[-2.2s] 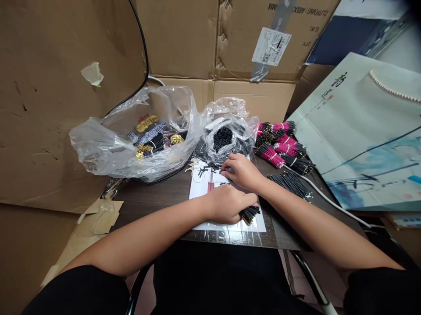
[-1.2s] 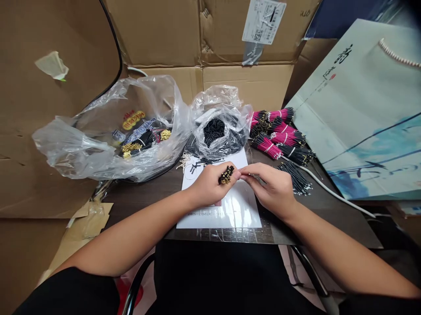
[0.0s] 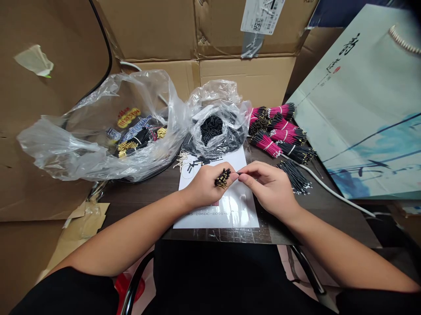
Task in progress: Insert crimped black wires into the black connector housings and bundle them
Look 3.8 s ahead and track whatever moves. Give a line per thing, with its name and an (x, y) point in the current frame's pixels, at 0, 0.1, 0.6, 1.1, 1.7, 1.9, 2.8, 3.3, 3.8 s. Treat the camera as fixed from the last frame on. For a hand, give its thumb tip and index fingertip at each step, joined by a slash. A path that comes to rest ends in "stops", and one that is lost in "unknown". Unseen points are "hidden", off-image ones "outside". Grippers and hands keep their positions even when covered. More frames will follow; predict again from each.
left hand: (239, 179)/(234, 182) (240, 179)/(234, 182) (234, 178)/(231, 182) (231, 178)/(231, 182) (231, 179)/(229, 182) (231, 179)/(230, 182) (228, 182)/(230, 182) (226, 181)/(229, 179) (222, 182)/(227, 180)
right hand: (241, 177)/(239, 174) (242, 177)/(239, 175) (242, 181)/(240, 179) (242, 182)/(240, 180) (242, 185)/(241, 182) (242, 186)/(242, 182) (242, 187)/(241, 184) (241, 187)/(241, 186) (238, 188)/(240, 187)

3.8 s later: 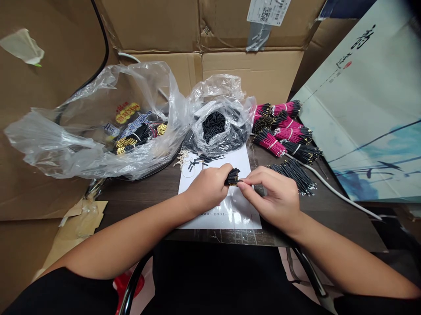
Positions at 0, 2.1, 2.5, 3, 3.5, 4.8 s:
bundle of black wires with gold crimped ends: (232, 178) (231, 184) (236, 185) (234, 186) (234, 196) (246, 208)
left hand: (224, 182)/(229, 180) (244, 199)/(232, 201) (226, 185)/(231, 178) (226, 185)/(228, 175) (228, 193)/(231, 186) (237, 207)/(244, 201)
right hand: (242, 188)/(244, 188) (226, 206)/(225, 200) (231, 206)/(241, 170) (229, 208)/(229, 163) (236, 206)/(228, 195) (221, 159)/(215, 160)

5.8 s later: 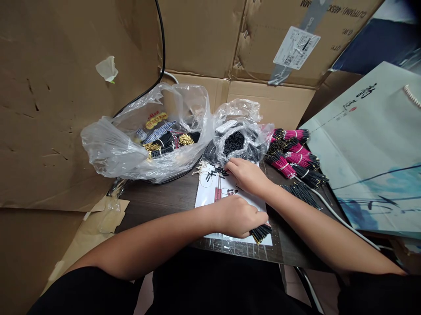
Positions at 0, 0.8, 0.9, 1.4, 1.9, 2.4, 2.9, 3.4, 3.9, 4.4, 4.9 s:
bundle of black wires with gold crimped ends: (260, 232) (251, 211) (248, 205) (243, 191) (245, 189) (247, 191) (246, 189) (247, 187) (250, 193) stops
small black connector housing: hidden hidden hidden hidden hidden hidden hidden (270, 188) (262, 193) (261, 194) hidden
left hand: (261, 227)/(256, 222) (262, 206)/(254, 208) (258, 202)/(253, 203) (255, 190)/(248, 196) (255, 191)/(248, 192) (260, 194)/(249, 196) (258, 188)/(250, 195) (260, 189)/(252, 197) (251, 197)/(254, 203) stops
right hand: (231, 171)/(229, 172) (246, 189)/(244, 191) (246, 189)/(245, 193) (255, 189)/(253, 190) (260, 190)/(257, 190) (262, 192)/(259, 189) (261, 190)/(258, 188) (273, 192)/(272, 190) (265, 198)/(265, 196) (265, 201)/(264, 197) (262, 201)/(261, 199)

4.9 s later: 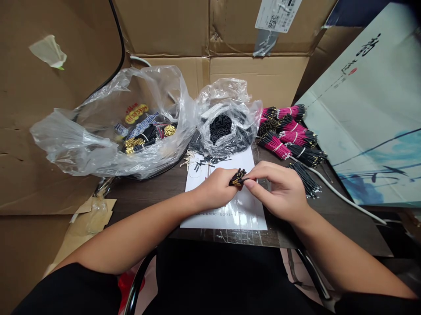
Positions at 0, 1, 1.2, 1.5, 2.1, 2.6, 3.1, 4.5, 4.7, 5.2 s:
bundle of black wires with gold crimped ends: (237, 179) (238, 179) (238, 179) (238, 181) (238, 179) (236, 179) (235, 176) (230, 173) (231, 173) (246, 229)
left hand: (238, 184)/(240, 189) (239, 185)/(240, 188) (238, 185)/(240, 189) (238, 186)/(238, 191) (238, 186)/(238, 191) (234, 185)/(236, 189) (231, 182)/(233, 184) (243, 171)/(228, 179) (245, 172)/(230, 182) (258, 223)/(246, 218)
right hand: (247, 186)/(245, 183) (246, 187)/(247, 188) (247, 187)/(248, 186) (249, 186)/(246, 185) (250, 186)/(245, 183) (247, 188)/(241, 181) (249, 188)/(239, 180) (232, 216)/(230, 217) (233, 212)/(229, 211) (237, 186)/(237, 187)

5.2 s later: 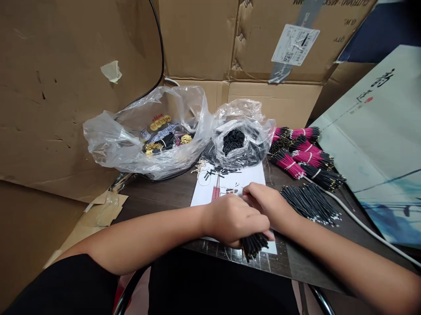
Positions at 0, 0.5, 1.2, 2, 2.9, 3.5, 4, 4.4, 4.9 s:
bundle of black wires with gold crimped ends: (253, 244) (254, 234) (242, 196) (244, 194) (246, 193) (246, 185) stops
left hand: (268, 239)/(254, 232) (255, 229)/(256, 227) (250, 194)/(244, 197) (260, 196)/(246, 200) (255, 191)/(248, 195) (237, 187)/(239, 185) (237, 188)/(238, 184) (237, 189)/(238, 185) (243, 194)/(243, 195)
right hand: (246, 199)/(246, 200) (224, 176)/(220, 179) (243, 175)/(241, 178) (259, 195)/(259, 190) (264, 189)/(262, 189) (259, 200)/(263, 204) (258, 198)/(262, 205) (253, 200)/(258, 207) (258, 206)/(253, 189)

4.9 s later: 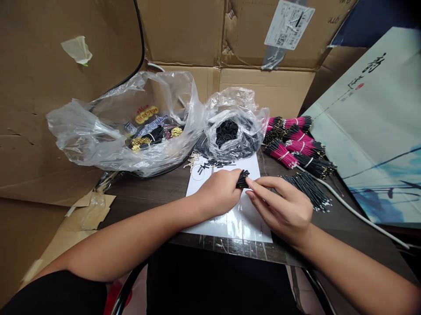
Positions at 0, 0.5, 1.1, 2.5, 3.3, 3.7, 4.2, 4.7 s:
bundle of black wires with gold crimped ends: (242, 180) (253, 202) (242, 193) (244, 191) (230, 179) (234, 183) (243, 181) (245, 176)
left hand: (238, 186)/(238, 188) (250, 204)/(252, 204) (257, 195)/(243, 202) (262, 205)/(245, 204) (253, 175)/(265, 190) (266, 188)/(278, 192) (244, 173)/(259, 157) (245, 176)/(256, 146)
right hand: (253, 198)/(248, 181) (265, 174)/(258, 160) (219, 168)/(219, 172) (255, 194)/(251, 187) (246, 198)/(246, 185) (242, 199)/(238, 212) (242, 192)/(239, 201) (250, 190)/(252, 198)

